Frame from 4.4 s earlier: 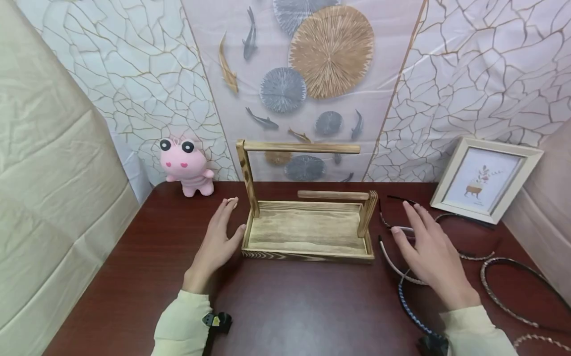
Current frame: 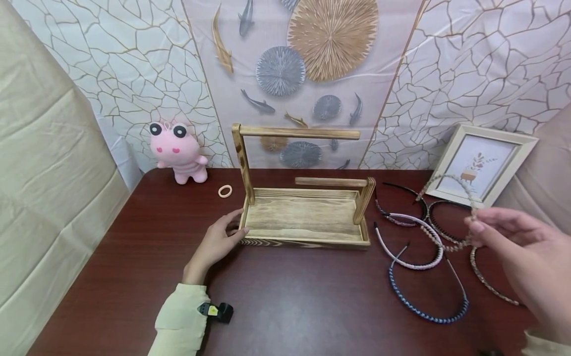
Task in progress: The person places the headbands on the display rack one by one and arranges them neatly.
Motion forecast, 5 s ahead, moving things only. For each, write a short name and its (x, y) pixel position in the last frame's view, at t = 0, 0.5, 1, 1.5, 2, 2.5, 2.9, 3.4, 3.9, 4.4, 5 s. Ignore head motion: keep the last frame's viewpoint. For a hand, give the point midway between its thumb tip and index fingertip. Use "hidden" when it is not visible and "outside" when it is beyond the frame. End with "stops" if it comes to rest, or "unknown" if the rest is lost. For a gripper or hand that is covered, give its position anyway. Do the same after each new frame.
tan braided headband: (466, 193) (446, 150) (401, 121) (346, 128) (300, 135) (259, 144) (246, 143) stops
right hand: (475, 220) (453, 172) (410, 137) (352, 138) (305, 144) (265, 144) (251, 143) (247, 141) (253, 143) (298, 161) (382, 203)

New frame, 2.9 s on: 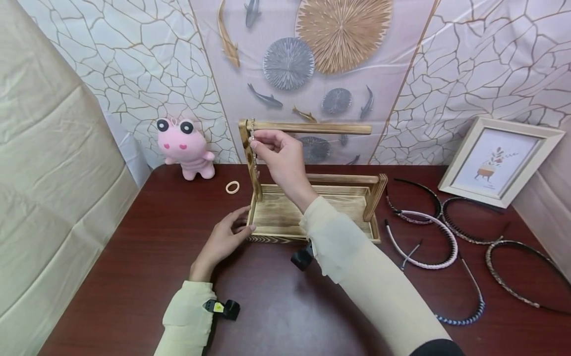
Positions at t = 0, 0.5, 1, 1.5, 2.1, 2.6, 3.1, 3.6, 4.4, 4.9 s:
blue striped headband: (459, 322) (459, 322) (459, 322) (459, 322) (459, 322) (459, 322) (459, 322) (432, 318) (424, 294) (430, 278)
right hand: (258, 139) (254, 138) (261, 139) (306, 158) (395, 201) (459, 266) (485, 300) (479, 303) (478, 294) (483, 284)

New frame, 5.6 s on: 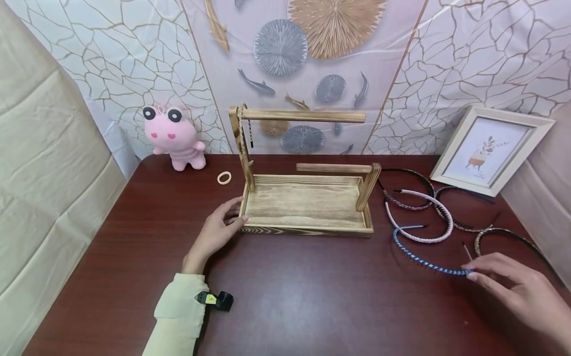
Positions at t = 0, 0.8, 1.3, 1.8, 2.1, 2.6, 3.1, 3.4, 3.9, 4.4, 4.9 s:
blue striped headband: (423, 262) (431, 235) (445, 182) (464, 164) (456, 149) (438, 118) (396, 100) (372, 98) (306, 104) (266, 120) (257, 123)
right hand: (469, 271) (471, 257) (463, 229) (448, 202) (441, 190) (426, 162) (395, 146) (370, 143) (312, 147) (272, 154) (261, 153)

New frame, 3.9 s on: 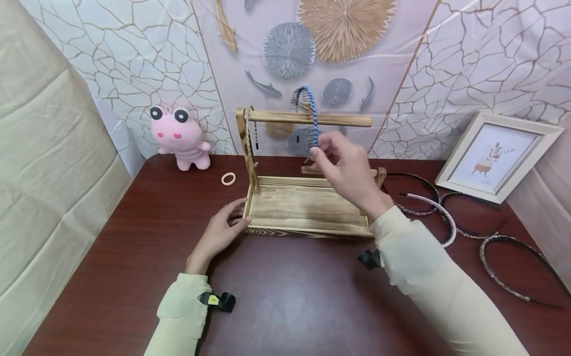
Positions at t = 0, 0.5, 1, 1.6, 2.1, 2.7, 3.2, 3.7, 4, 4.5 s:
blue striped headband: (313, 107) (272, 121) (263, 125) (265, 124) (265, 125) (260, 130) stops
right hand: (318, 150) (278, 156) (267, 155) (268, 155) (270, 156) (280, 160) (340, 164) (429, 189) (459, 214) (483, 249)

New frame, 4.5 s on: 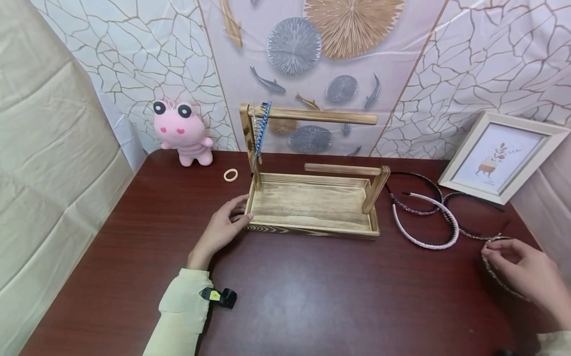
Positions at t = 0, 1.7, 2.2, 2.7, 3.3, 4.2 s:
black rhinestone headband: (488, 264) hidden (535, 209) (507, 174) (466, 131) (363, 112)

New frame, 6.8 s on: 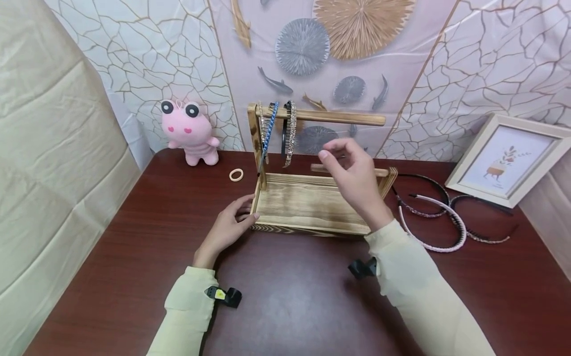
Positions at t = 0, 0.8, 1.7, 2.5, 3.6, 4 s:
pale pink headband: (460, 243) (460, 243) (461, 245) (453, 253) (438, 211) (448, 189)
right hand: (328, 152) (444, 197) (466, 236) (465, 238) (469, 207) (470, 195)

